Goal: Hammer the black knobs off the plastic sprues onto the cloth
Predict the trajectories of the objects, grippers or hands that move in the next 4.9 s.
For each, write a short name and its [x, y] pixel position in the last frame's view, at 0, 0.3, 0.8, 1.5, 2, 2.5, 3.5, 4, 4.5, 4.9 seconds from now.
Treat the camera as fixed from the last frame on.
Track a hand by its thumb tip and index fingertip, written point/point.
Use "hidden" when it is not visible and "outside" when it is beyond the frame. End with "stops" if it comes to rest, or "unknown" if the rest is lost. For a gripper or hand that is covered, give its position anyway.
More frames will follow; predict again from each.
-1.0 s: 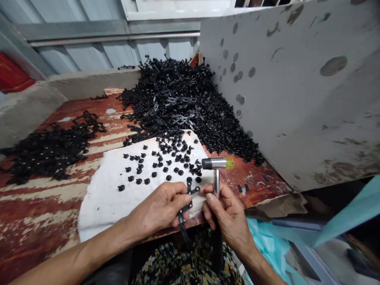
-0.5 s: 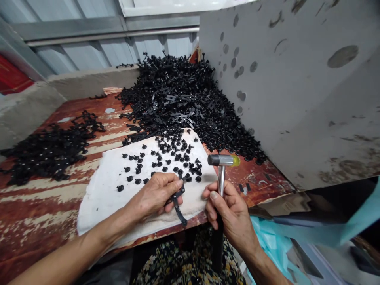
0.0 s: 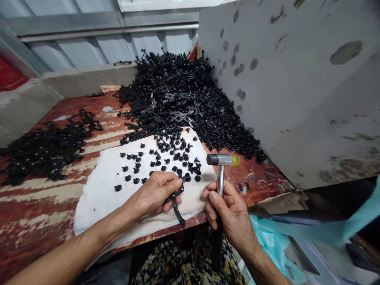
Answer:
small mallet with black and yellow tips: [219, 197] [219, 196] [219, 197] [218, 196] [221, 189] [217, 188] [215, 195] [215, 193] [229, 190] [231, 190]
black plastic sprue with arms: [175, 199] [174, 199] [175, 199] [173, 198] [173, 198] [171, 199] [194, 210] [191, 199] [186, 183] [187, 181]
left hand: [192, 180]/[178, 193] [192, 180]/[178, 193] [195, 180]/[178, 194] [192, 182]/[177, 194] [188, 181]/[178, 193] [191, 180]/[175, 192] [198, 205]/[190, 214] [203, 192]/[191, 193] [193, 174]/[185, 178] [192, 173]/[187, 178]
right hand: [211, 189]/[209, 189] [210, 189]/[209, 188] [210, 189]/[210, 189] [211, 189]/[206, 188] [222, 196]/[207, 166] [223, 192]/[203, 163] [201, 194]/[207, 202] [197, 188]/[204, 193] [218, 179]/[216, 184] [219, 179]/[217, 181]

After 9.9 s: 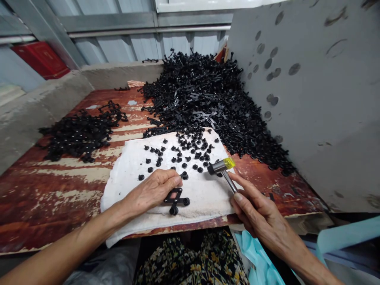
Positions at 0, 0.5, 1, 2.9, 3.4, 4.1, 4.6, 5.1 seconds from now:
small mallet with black and yellow tips: hidden hidden hidden [212, 190] [219, 191] [228, 194] [239, 190] [241, 193]
black plastic sprue with arms: [176, 197] [176, 197] [176, 193] [174, 192] [190, 205] [200, 186] [194, 179] [195, 180]
left hand: [186, 178]/[180, 191] [187, 178]/[180, 191] [182, 176]/[171, 189] [178, 177]/[173, 188] [197, 189]/[185, 202] [203, 181]/[193, 194] [198, 173]/[189, 184] [201, 173]/[187, 186]

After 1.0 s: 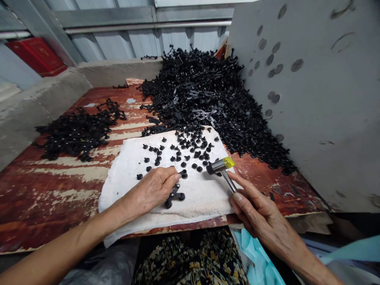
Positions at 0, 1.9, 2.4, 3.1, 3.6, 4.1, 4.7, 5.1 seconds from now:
small mallet with black and yellow tips: hidden [211, 190] [218, 191] [227, 194] [239, 190] [241, 193] stops
black plastic sprue with arms: [174, 193] [173, 191] [188, 205] [199, 186] [193, 178] stops
left hand: [181, 176]/[169, 189] [176, 177]/[171, 187] [195, 189]/[183, 202] [202, 181]/[191, 194] [197, 173]/[188, 183] stops

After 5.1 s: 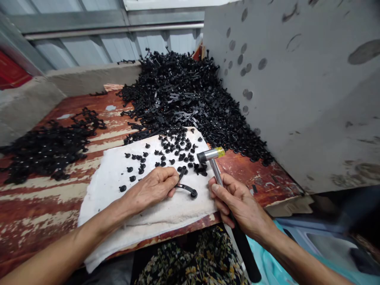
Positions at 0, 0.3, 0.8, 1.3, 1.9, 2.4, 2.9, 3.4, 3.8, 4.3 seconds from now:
small mallet with black and yellow tips: [223, 192] [223, 192] [224, 191] [224, 191] [224, 191] [224, 191] [224, 191] [223, 191] [221, 185] [217, 176]
left hand: [183, 177]/[172, 191] [183, 178]/[172, 191] [186, 177]/[172, 191] [186, 178]/[173, 193] [190, 175]/[176, 189] [190, 177]/[176, 190] [191, 177]/[178, 191] [187, 178]/[176, 190] [182, 180]/[174, 191] [180, 182]/[173, 189]
right hand: [210, 183]/[211, 185] [210, 183]/[211, 185] [210, 183]/[210, 185] [210, 183]/[211, 185] [212, 182]/[212, 186] [212, 183]/[212, 186] [212, 183]/[211, 187] [212, 182]/[210, 186] [215, 182]/[201, 161] [219, 184]/[195, 156]

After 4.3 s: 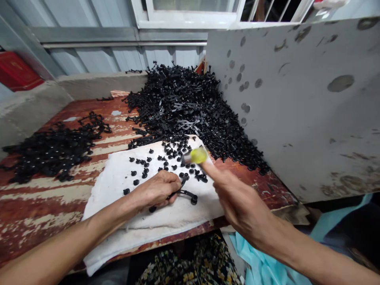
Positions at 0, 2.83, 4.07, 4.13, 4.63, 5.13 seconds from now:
small mallet with black and yellow tips: [218, 182] [238, 195] [229, 203] stops
left hand: [183, 187]/[176, 193] [224, 139]/[216, 148] [125, 208]/[133, 205] [125, 206]/[135, 200] [119, 198]/[132, 200] [129, 209]/[138, 206]
right hand: [220, 189]/[199, 163] [236, 189]/[232, 183] [222, 193]/[229, 184] stops

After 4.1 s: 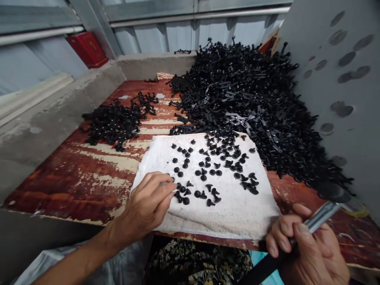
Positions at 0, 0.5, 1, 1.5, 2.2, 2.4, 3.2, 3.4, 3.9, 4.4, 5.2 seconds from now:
left hand: [168, 191]/[178, 188] [163, 181]/[174, 186] [171, 195]/[179, 194] [174, 188]/[185, 187] [168, 189]/[175, 195] [174, 195]/[180, 195] [171, 203]/[181, 205] [172, 208]/[176, 212] [191, 182]/[191, 186] [187, 177]/[186, 181] [193, 175]/[197, 179]

